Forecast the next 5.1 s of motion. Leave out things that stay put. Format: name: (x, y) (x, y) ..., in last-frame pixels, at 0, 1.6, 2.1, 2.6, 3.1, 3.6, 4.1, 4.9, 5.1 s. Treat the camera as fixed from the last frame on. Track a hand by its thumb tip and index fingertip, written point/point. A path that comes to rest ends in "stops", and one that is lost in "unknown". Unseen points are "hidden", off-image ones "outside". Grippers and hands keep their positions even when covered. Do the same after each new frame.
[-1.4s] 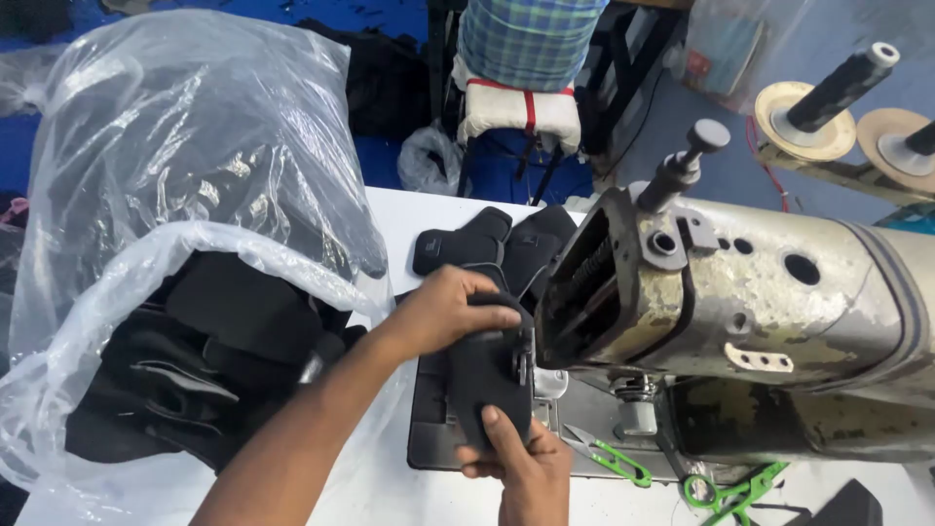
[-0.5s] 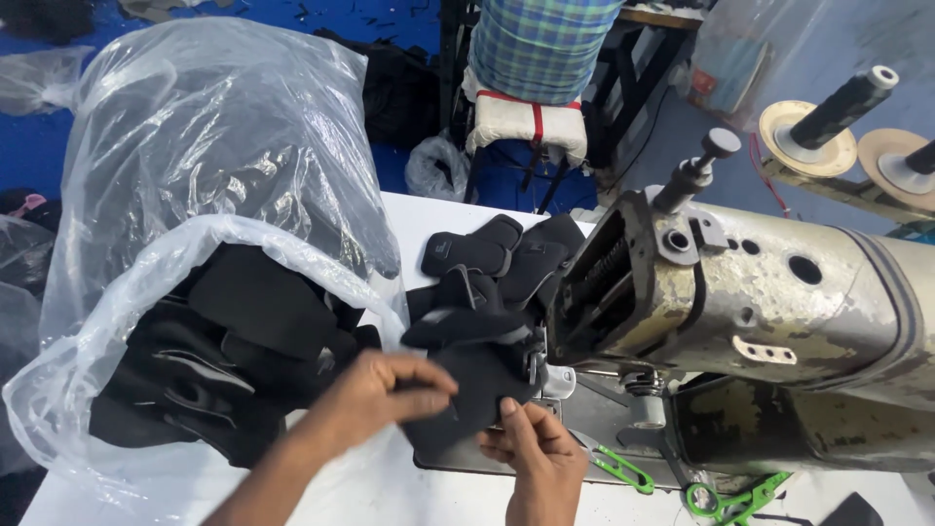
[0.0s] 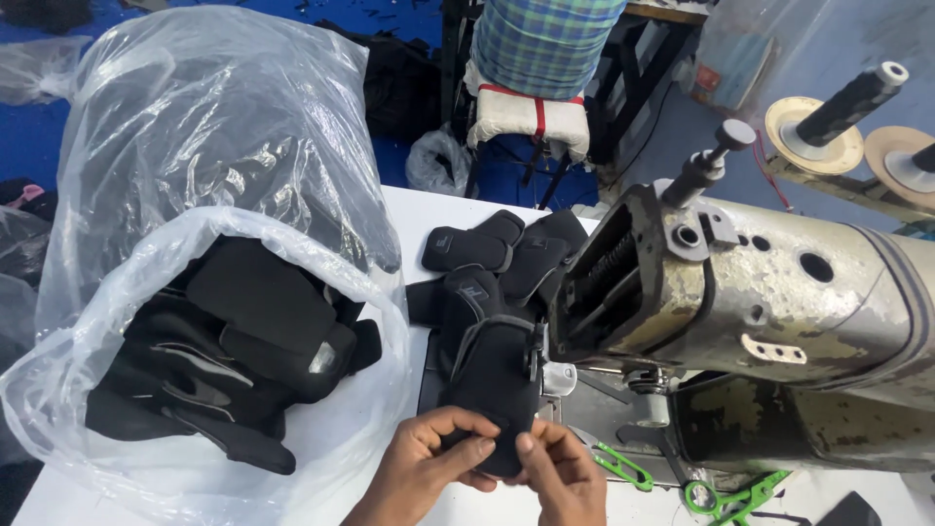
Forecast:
black padded shoe tongue: (492, 402) (506, 347) (506, 347) (506, 347) (506, 347) (506, 347) (506, 347) hidden hidden
black padded shoe tongue: (263, 292) (278, 324) (333, 363) (374, 416) (496, 490) (530, 439) (511, 399) (511, 344) (513, 327)
left hand: (487, 442)/(495, 436) (254, 322)/(221, 256) (323, 361)/(286, 309) (342, 418)/(329, 346) (416, 444)/(446, 401) (518, 411)/(516, 401) (515, 346)/(512, 350) (536, 306)/(534, 297) (522, 294)/(520, 283)

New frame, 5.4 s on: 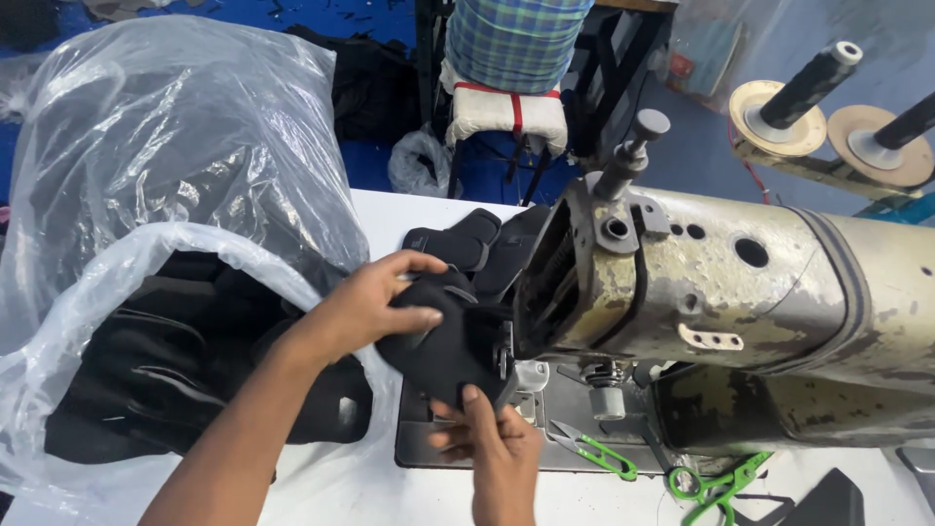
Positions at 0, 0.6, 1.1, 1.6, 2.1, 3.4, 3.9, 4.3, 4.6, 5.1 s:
black padded shoe tongue: (446, 351) (436, 416) (460, 408) (451, 385) (465, 351) (465, 351) (465, 351) (465, 351) hidden hidden
black padded shoe tongue: (329, 402) (329, 402) (329, 402) (329, 402) (293, 427) (485, 470) (478, 394) (482, 385) (473, 385) (470, 337)
left hand: (443, 323)/(451, 291) (409, 435)/(424, 427) (450, 438)/(463, 427) (443, 430)/(430, 355) (345, 392)/(333, 371) (463, 453)/(478, 424) (474, 357)/(479, 351) (479, 349)/(476, 346) (483, 347)/(484, 337) (482, 310)/(481, 292)
right hand: (474, 392)/(456, 406) (490, 405)/(476, 405) (493, 457)/(487, 447) (483, 443)/(477, 452) (489, 476)/(482, 479) (543, 508)/(532, 482) (520, 427)/(507, 432) (505, 419)/(484, 436) (486, 423)/(466, 434) (478, 387)/(464, 407)

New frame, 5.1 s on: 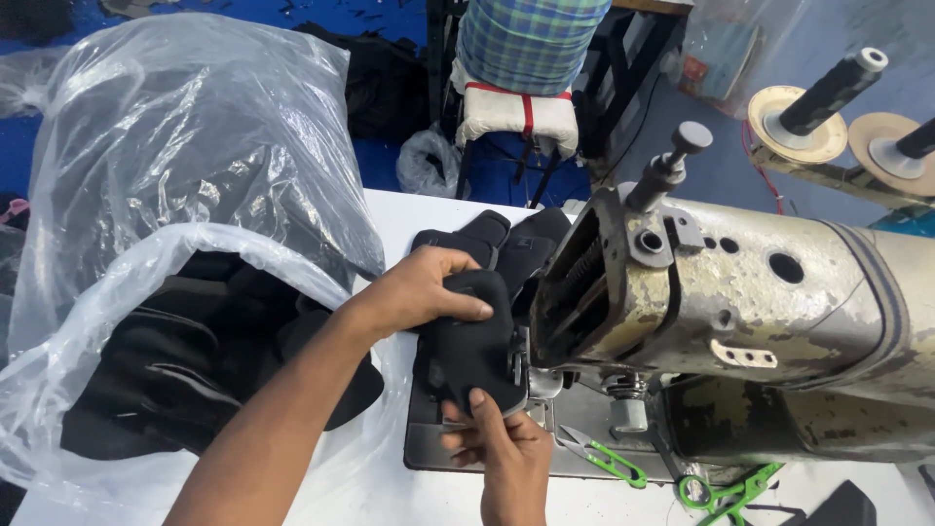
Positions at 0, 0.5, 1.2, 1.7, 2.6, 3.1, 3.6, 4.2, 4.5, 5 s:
black padded shoe tongue: (475, 343) (438, 384) (463, 421) (461, 394) (470, 376) (470, 376) (470, 376) (470, 376) (470, 376) hidden
black padded shoe tongue: (339, 373) (339, 373) (339, 373) (339, 373) (337, 396) (471, 511) (486, 492) (491, 409) (487, 417) (472, 376)
left hand: (487, 316)/(485, 297) (419, 380)/(428, 359) (454, 452)/(459, 445) (453, 425)/(438, 363) (322, 390)/(273, 353) outside/(447, 502) (471, 485)/(483, 454) (480, 369)/(487, 366) (481, 378)/(485, 371) (482, 348)/(485, 337)
right hand: (481, 394)/(466, 413) (499, 403)/(482, 414) (500, 455)/(498, 441) (496, 442)/(489, 452) (464, 506)/(462, 501) (513, 525)/(531, 457) (532, 524)/(550, 450) (539, 434)/(528, 436) (521, 447)/(489, 466) (473, 415)/(450, 430)

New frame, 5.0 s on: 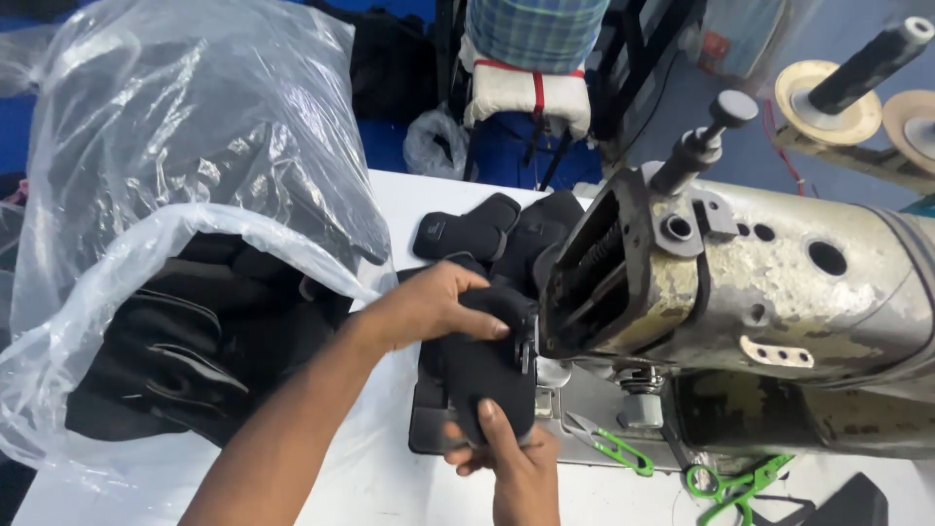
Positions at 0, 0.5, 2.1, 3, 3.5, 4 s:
black padded shoe tongue: (489, 365) (481, 343) (482, 370) (502, 348) stops
black padded shoe tongue: (279, 348) (279, 348) (279, 348) (291, 343) (457, 504) (500, 490)
left hand: (500, 336)/(503, 326) (484, 315)/(485, 301) (476, 402)/(483, 388) (309, 365)/(306, 311) outside/(431, 475) (463, 500)/(475, 413)
right hand: (489, 404)/(466, 419) (489, 386)/(469, 399) (520, 422)/(512, 434) unknown

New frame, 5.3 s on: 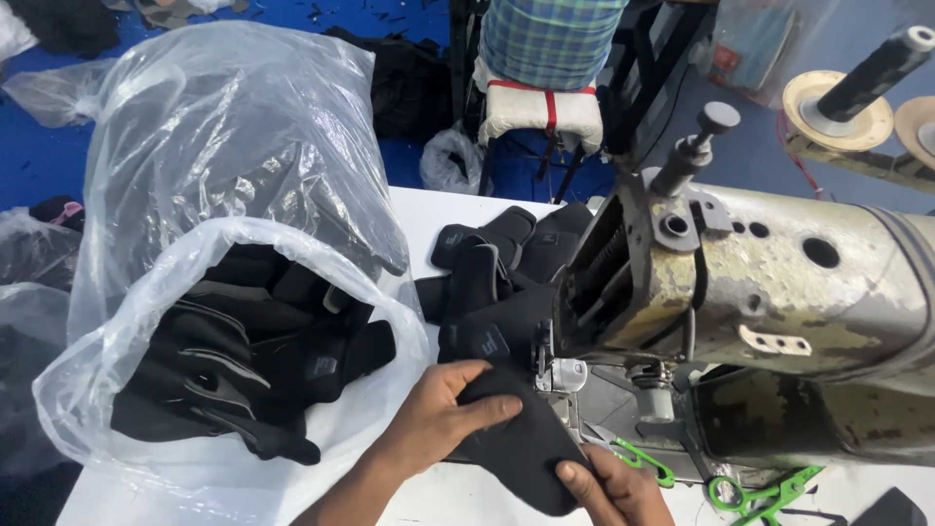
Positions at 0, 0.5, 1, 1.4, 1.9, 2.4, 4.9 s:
black padded shoe tongue: (523, 438) (522, 404) (517, 389) (514, 339) (475, 354) (488, 408) (507, 354)
left hand: (515, 404)/(517, 397) (522, 356)/(523, 357) (528, 342)/(527, 338) (533, 305)/(530, 298) (469, 334)/(477, 305) (466, 443)/(471, 426) (373, 417)/(385, 424)
right hand: (564, 467)/(561, 465) (546, 430)/(536, 435) (528, 417)/(511, 421) (513, 386)/(499, 393) (537, 388)/(518, 399) (528, 408)/(527, 397) (540, 472)/(504, 474)

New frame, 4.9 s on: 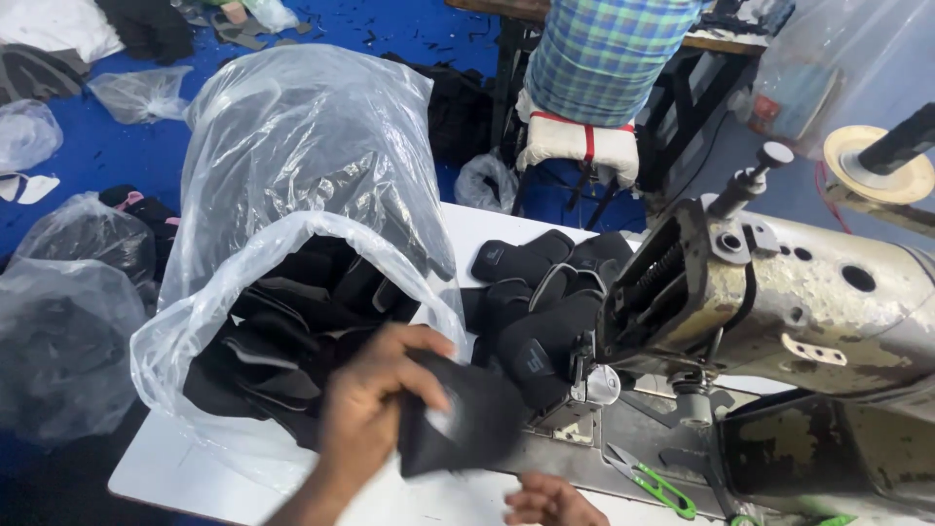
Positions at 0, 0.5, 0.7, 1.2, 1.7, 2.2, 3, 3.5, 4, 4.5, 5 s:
black padded shoe tongue: (460, 416) (542, 466) (542, 461) (563, 411) (551, 390) (547, 365) (511, 348) (530, 395) (542, 368) (545, 341) (542, 341)
left hand: (424, 397)/(439, 402) (518, 455)/(533, 434) (523, 444)/(539, 429) (559, 372)/(558, 378) (557, 347)/(561, 345) (560, 324)/(564, 320) (503, 336)/(523, 292) (512, 427)/(530, 416) (535, 394)/(546, 385) (525, 368)/(516, 312) (410, 357)/(413, 326)
right hand: (562, 476)/(525, 477) (564, 500)/(581, 467) (627, 503)/(604, 458) (593, 425)/(582, 440) (568, 413)/(543, 425) (552, 393)/(533, 402) (568, 381)/(549, 393) (574, 402)/(566, 398) (566, 419)/(564, 412) (547, 414)/(543, 412) (546, 465)/(542, 468)

